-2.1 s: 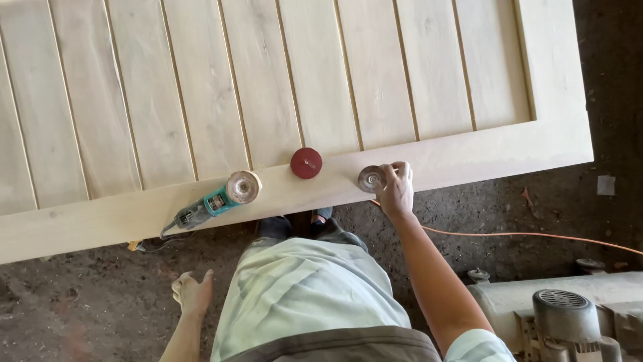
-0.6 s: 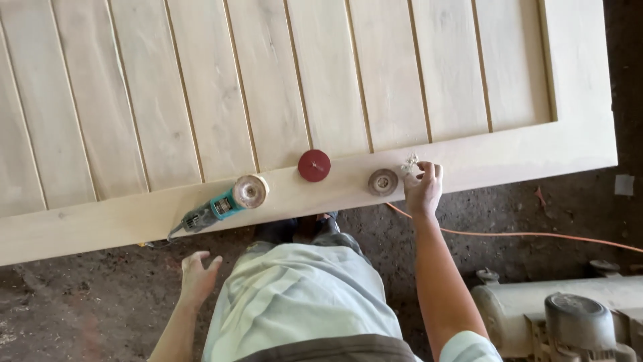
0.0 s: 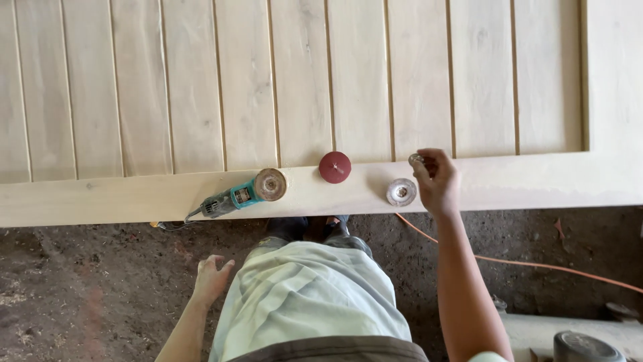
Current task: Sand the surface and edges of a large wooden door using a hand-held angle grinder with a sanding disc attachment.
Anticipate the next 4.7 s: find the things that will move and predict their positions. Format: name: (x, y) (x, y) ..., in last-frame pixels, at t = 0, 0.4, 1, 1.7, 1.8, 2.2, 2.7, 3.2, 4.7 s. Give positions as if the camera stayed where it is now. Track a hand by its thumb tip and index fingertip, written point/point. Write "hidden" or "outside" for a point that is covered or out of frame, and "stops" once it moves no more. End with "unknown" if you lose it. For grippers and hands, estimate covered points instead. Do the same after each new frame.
red sanding disc: (335, 167) (335, 167) (316, 164) (285, 176) (261, 184) (261, 180) (269, 181) (264, 182) (272, 180)
small metal lock nut: (415, 160) (366, 166) (341, 102) stops
left hand: (233, 261)/(221, 256) (235, 264)/(224, 260) (230, 269)/(220, 265) (264, 180)/(270, 177) (273, 180)/(276, 171) (282, 182)/(279, 164) (287, 184)/(286, 170) (288, 185)/(289, 168) (287, 186)/(292, 172)
right hand: (415, 161)/(418, 156) (380, 177)/(390, 163) (324, 172)/(338, 143) (318, 182)/(321, 166) (301, 188)/(304, 171) (295, 183)/(308, 174) (298, 184)/(309, 177) (291, 186)/(302, 168) (299, 186)/(313, 184)

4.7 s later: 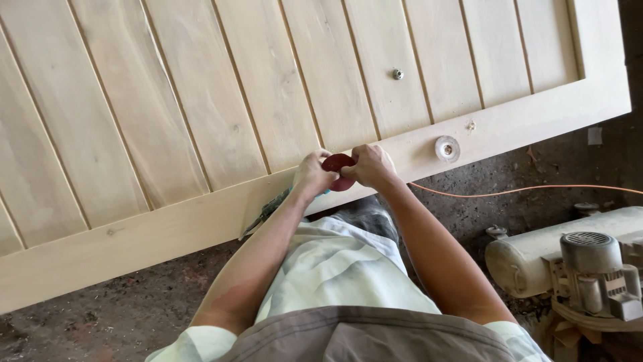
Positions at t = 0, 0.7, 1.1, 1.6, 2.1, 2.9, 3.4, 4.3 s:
teal angle grinder: (284, 199) (281, 212) (281, 206) (278, 205) (272, 212) (274, 214) (296, 206) (298, 210)
red sanding disc: (339, 171) (331, 183) (332, 178) (332, 175) (332, 181) (332, 183) (325, 187) hidden
small metal lock nut: (397, 74) (392, 83) (392, 88) (328, 179) (317, 198) (319, 197) hidden hidden
left hand: (334, 175)/(333, 160) (329, 186)/(321, 171) (329, 180)/(320, 166) (333, 179)/(323, 166) (334, 188)/(324, 171) (333, 187)/(327, 170) (314, 201)/(310, 167) (328, 203)/(327, 165)
right hand: (344, 173)/(356, 167) (387, 91)/(386, 82) (384, 92)/(388, 87) (336, 179)/(340, 175) (339, 192)/(335, 187) (334, 183)/(338, 167) (334, 190)/(333, 189) (321, 181)/(324, 176)

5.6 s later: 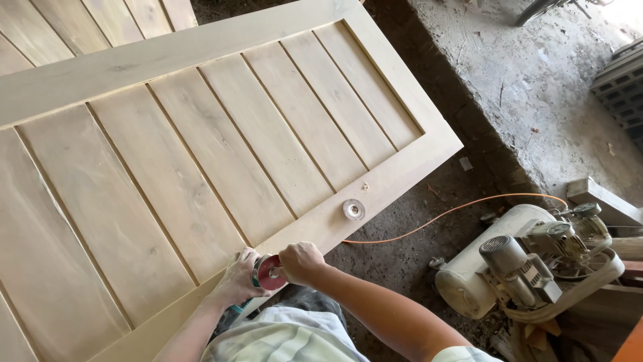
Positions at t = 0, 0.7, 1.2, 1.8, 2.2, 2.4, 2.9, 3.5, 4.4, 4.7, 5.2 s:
teal angle grinder: (239, 305) (247, 310) (252, 302) (251, 301) (251, 308) (248, 309) (252, 297) (267, 285) (269, 293) (266, 301) (265, 303)
red sanding disc: (270, 273) (280, 279) (286, 270) (278, 265) (281, 271) (272, 268) (281, 260) (290, 266) (283, 268) (280, 269) hidden
small metal lock nut: (273, 273) (282, 278) (286, 271) (280, 265) (281, 272) (276, 265) hidden hidden hidden hidden hidden
left hand: (268, 299)/(266, 259) (275, 296)/(268, 268) (282, 289)/(268, 258) (279, 288)/(269, 257) (278, 292)/(268, 261) (277, 288)/(265, 261) (284, 269)/(265, 248) (291, 276)/(264, 248) (287, 282)/(278, 267) (292, 280)/(272, 253) (289, 280)/(275, 251)
right hand: (276, 278)/(285, 269) (279, 280)/(291, 269) (286, 271)/(297, 267) (280, 264)/(272, 245) (282, 267)/(290, 258) (269, 264)/(269, 249) (296, 226)/(291, 240) (310, 231)/(298, 244) (269, 251)/(279, 258) (275, 234)/(283, 250) (260, 250)/(273, 252)

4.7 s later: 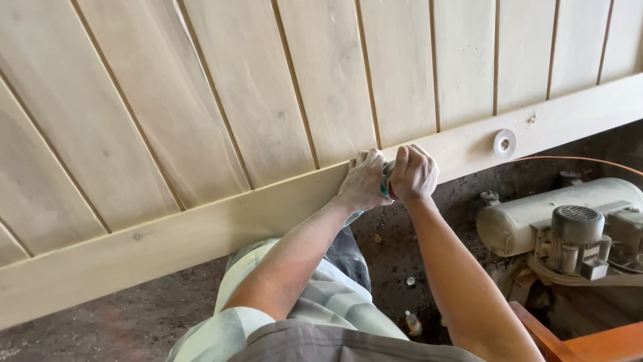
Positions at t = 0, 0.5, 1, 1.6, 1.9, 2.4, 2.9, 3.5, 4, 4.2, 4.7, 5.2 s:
teal angle grinder: (362, 209) (360, 210) (364, 211) (314, 204) (280, 189) hidden hidden hidden hidden hidden (287, 73) (287, 73)
red sanding disc: (392, 187) hidden hidden (347, 174) (309, 163) hidden hidden hidden hidden hidden (336, 40) (336, 40)
small metal lock nut: hidden hidden hidden (343, 171) hidden hidden hidden hidden hidden hidden (337, 39) (337, 39)
dark-handled scissors: hidden hidden hidden hidden hidden outside outside outside outside (629, 350) (595, 351) (545, 294)
left hand: (396, 200)/(381, 160) (394, 199)/(386, 160) (400, 198)/(385, 159) (361, 204)/(352, 161) (327, 205)/(329, 183) unknown
right hand: (401, 147)/(399, 166) (382, 163)/(391, 166) (412, 142)/(417, 145) (400, 226)/(408, 216) (393, 351)/(396, 351) (454, 343)/(453, 342) outside outside (633, 356)/outside (617, 346)/(627, 356) (599, 335)/(601, 340) (535, 286)/(524, 279)

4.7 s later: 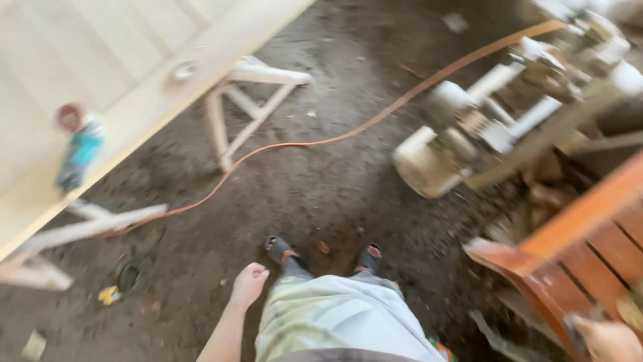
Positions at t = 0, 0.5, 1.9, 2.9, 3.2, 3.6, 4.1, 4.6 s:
teal angle grinder: (80, 151) (80, 151) (54, 178) (17, 247) (2, 235) outside (1, 240) (16, 231)
red sanding disc: (69, 118) (69, 118) (2, 110) outside outside outside outside outside
dark-handled scissors: (576, 332) (426, 263) (58, 120) outside outside outside outside outside
left hand: (269, 270)/(264, 270) (171, 276)/(169, 275) outside outside outside outside outside outside
right hand: (578, 303)/(596, 312) (423, 256)/(417, 252) (83, 136)/(107, 126) outside outside outside outside outside

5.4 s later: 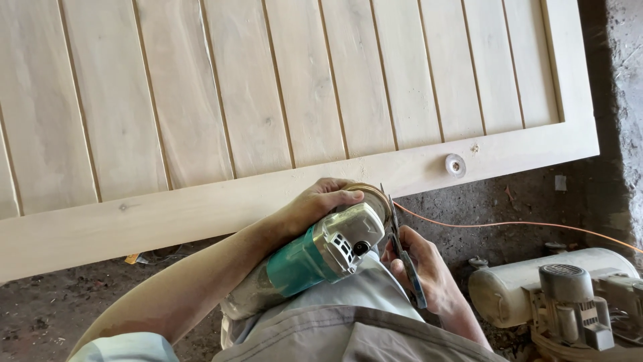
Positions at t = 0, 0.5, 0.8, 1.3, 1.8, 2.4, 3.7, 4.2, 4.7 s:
teal angle grinder: (306, 261) (302, 258) (302, 259) (304, 261) (304, 262) (298, 261) (292, 258) stops
red sanding disc: (365, 204) (360, 203) (360, 203) (364, 205) (361, 205) (353, 203) (347, 198) (345, 197) (344, 193)
dark-handled scissors: (399, 246) (397, 244) (396, 244) (399, 244) (401, 244) (399, 241) (390, 236) stops
left hand: (362, 193)/(374, 199) (359, 191)/(367, 202) (358, 190)/(369, 199) (361, 191)/(374, 202) (342, 184)/(360, 204) (334, 177)/(351, 205) (327, 174)/(340, 198) (326, 172)/(327, 200) (325, 170)/(324, 197)
right hand: (394, 264)/(390, 254) (387, 259)/(391, 258) (385, 260)/(391, 260) (387, 258)/(392, 258) (387, 260)/(397, 256) (387, 258)/(394, 251) (381, 253)/(384, 245) stops

